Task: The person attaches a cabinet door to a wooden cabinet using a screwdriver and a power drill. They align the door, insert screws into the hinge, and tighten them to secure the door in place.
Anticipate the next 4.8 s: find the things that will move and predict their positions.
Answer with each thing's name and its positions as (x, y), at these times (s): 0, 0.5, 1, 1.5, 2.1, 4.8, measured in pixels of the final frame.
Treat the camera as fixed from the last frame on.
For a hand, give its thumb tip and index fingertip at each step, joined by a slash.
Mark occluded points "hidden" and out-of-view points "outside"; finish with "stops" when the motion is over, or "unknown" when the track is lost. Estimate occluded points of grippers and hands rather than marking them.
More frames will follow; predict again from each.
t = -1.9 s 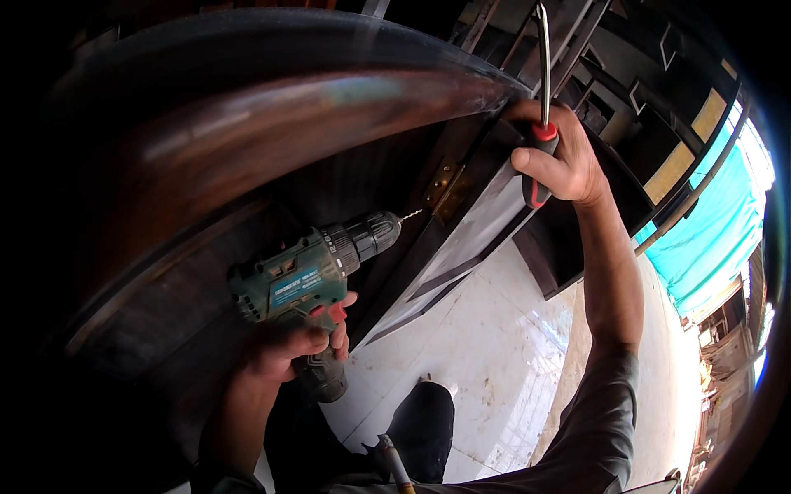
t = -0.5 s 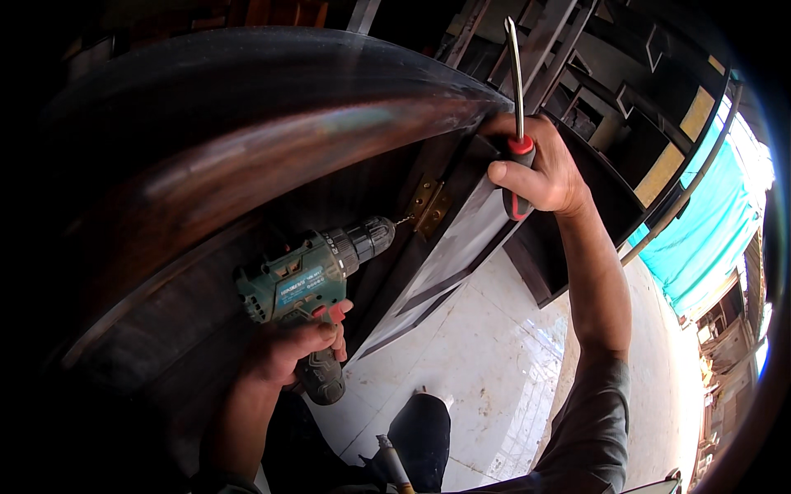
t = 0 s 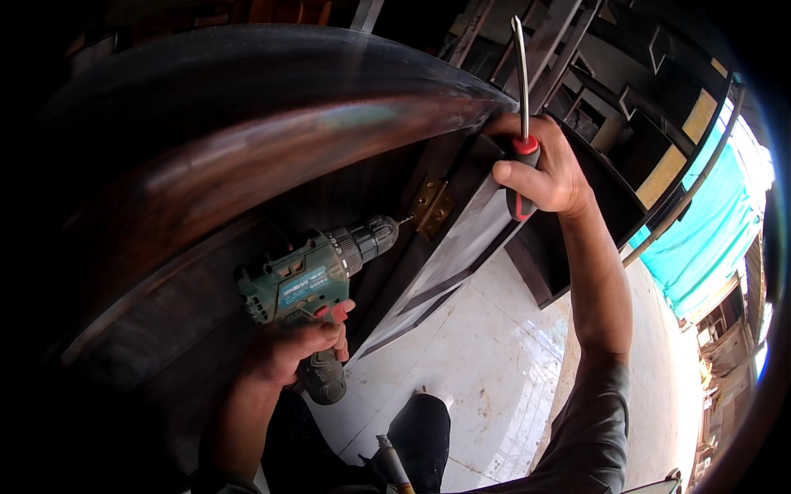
green cordless drill: (303, 279) (306, 265) (308, 266) (310, 265) (313, 256) (224, 380)
left hand: (332, 331)/(346, 302) (340, 324)/(339, 295) (339, 321)/(333, 296) (340, 322)/(333, 305) (340, 316)/(339, 298) (215, 395)/(207, 376)

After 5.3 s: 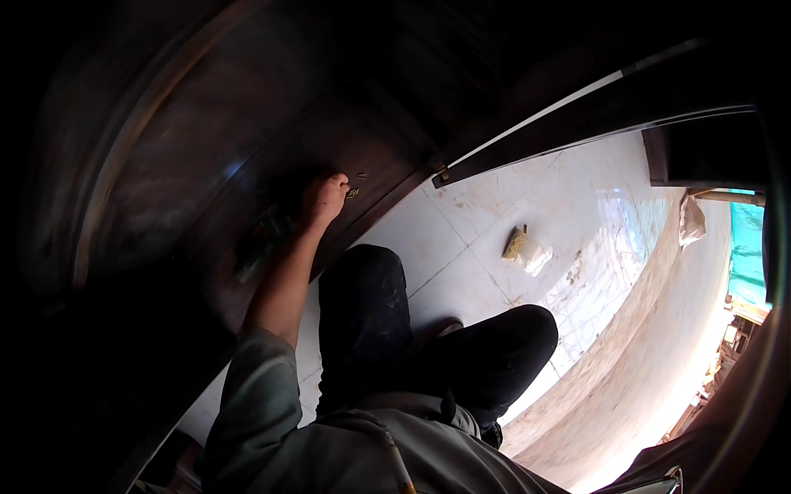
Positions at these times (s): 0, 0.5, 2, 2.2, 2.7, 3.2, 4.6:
left hand: (345, 184)/(344, 181) (341, 147)/(341, 148) unknown

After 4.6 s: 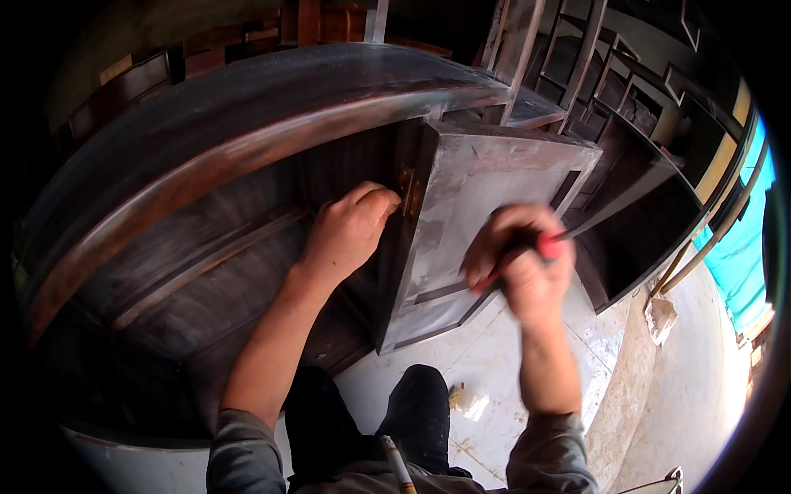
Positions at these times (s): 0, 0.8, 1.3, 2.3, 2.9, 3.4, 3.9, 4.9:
red and black screwdriver: (548, 245) (402, 277) (352, 273) (332, 269) (329, 267) (322, 261) (317, 253) (313, 250)
left hand: (386, 206)/(388, 201) (387, 204)/(388, 194) (325, 314)/(330, 304) (315, 305)/(307, 295) (313, 304)/(300, 291) (294, 287)/(293, 296) (284, 284)/(276, 261) (250, 278)/(254, 243)
right hand: (505, 252)/(483, 220) (397, 276)/(385, 272) (353, 267)/(336, 270) (363, 228)/(349, 237) (364, 227)/(349, 237) (366, 224)/(351, 236) (368, 219)/(353, 224) (377, 212)/(361, 214)

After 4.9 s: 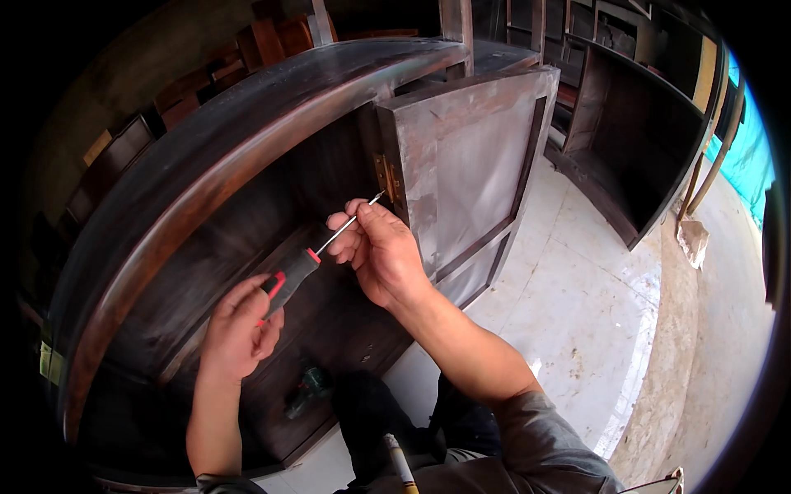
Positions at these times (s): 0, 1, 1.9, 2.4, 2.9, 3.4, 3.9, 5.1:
red and black screwdriver: (313, 256) (312, 255) (310, 264) (310, 237) (308, 238) (318, 263) (321, 261) (315, 254)
left hand: (260, 297)/(258, 264) (248, 285)/(276, 272) (283, 309)/(274, 286) (285, 293)/(268, 265) (280, 295)/(260, 265) (292, 309)/(280, 287) (296, 304)/(287, 286) (273, 298)/(279, 278)
right hand: (365, 201)/(349, 208) (369, 200)/(352, 205) (360, 203)/(343, 209) (353, 183)/(335, 189) (354, 189)/(336, 194) (356, 211)/(343, 220) (363, 206)/(348, 219) (367, 201)/(349, 210)

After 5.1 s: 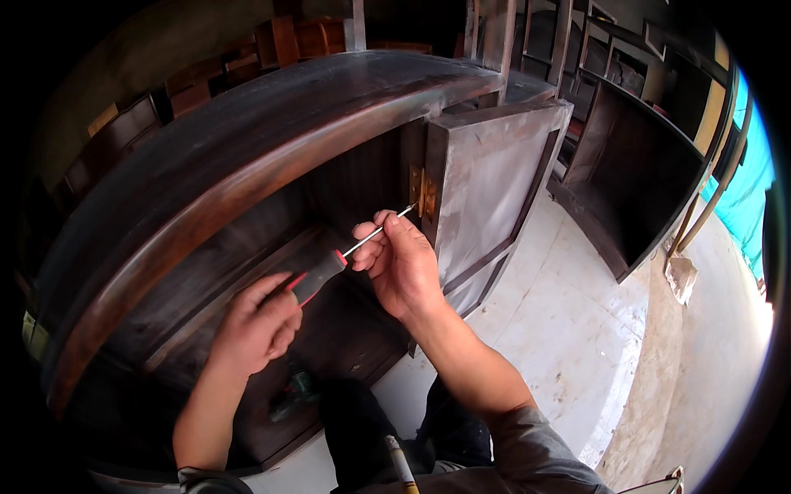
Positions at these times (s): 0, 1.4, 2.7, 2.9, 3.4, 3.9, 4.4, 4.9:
red and black screwdriver: (340, 258) (342, 255) (343, 252) (345, 256) (347, 250) (347, 242) (343, 233) (341, 221)
left hand: (292, 298)/(298, 278) (287, 297)/(295, 273) (301, 308)/(287, 260) (302, 305)/(298, 268) (296, 303)/(300, 268) (309, 304)/(297, 263) (298, 295)/(297, 257) (284, 262)/(304, 251)
right hand: (398, 212)/(379, 219) (398, 212)/(379, 218) (397, 212)/(381, 217) (395, 213)/(378, 218) (397, 209)/(378, 214) (393, 193)/(375, 202) (396, 187)/(376, 192) (402, 182)/(382, 178)

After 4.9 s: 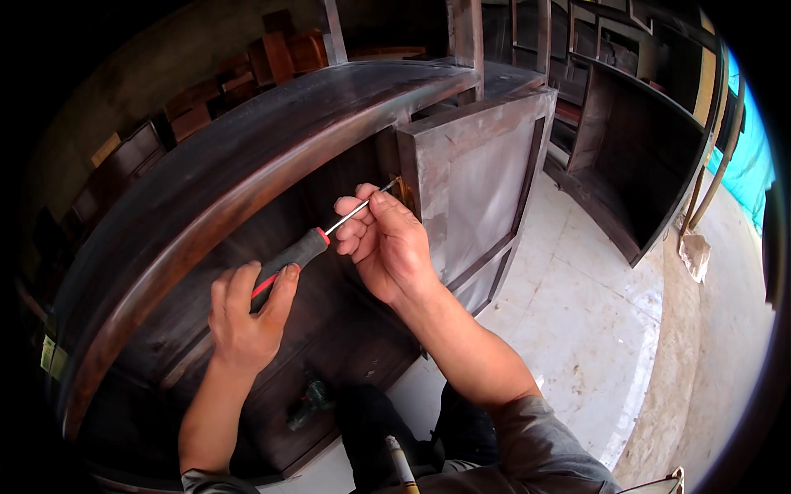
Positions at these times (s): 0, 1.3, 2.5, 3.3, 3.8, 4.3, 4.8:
red and black screwdriver: (323, 236) (328, 243) (329, 247) (327, 253) (330, 253) (330, 253) (339, 255)
left hand: (275, 279)/(288, 267) (267, 311)/(258, 270) (273, 326)/(263, 300) (271, 331)/(264, 301) (268, 325)/(260, 294) (271, 334)/(260, 302) (281, 338)/(280, 310)
right hand: (380, 191)/(359, 190) (370, 200)/(353, 205) (375, 199)/(359, 208) (373, 201)/(356, 212) (376, 197)/(361, 210) (374, 202)/(356, 214) (380, 200)/(364, 213)

